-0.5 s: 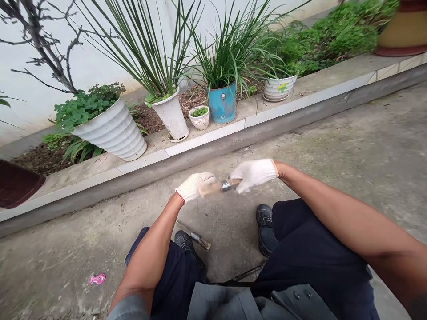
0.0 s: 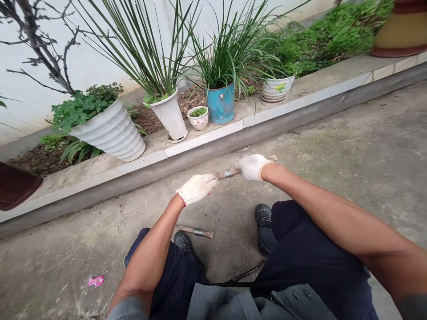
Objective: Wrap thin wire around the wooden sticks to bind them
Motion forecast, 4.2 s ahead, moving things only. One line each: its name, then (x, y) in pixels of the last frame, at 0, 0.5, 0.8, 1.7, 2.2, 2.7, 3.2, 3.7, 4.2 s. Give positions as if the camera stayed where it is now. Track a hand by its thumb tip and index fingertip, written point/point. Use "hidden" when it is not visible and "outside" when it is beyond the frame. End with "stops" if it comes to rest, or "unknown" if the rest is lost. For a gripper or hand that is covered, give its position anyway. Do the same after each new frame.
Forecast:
wooden-handled brush: (240, 170) (230, 160) (240, 165) (242, 174) (231, 156) (235, 184) (237, 160) (230, 170) (241, 178)
right hand: (244, 176)/(243, 174) (229, 171)/(233, 170) (245, 170)/(242, 170) (247, 180)/(245, 179) (231, 164)/(235, 163) (239, 193)/(240, 190) (240, 166)/(239, 165) (232, 181)/(235, 180) (248, 184)/(246, 182)

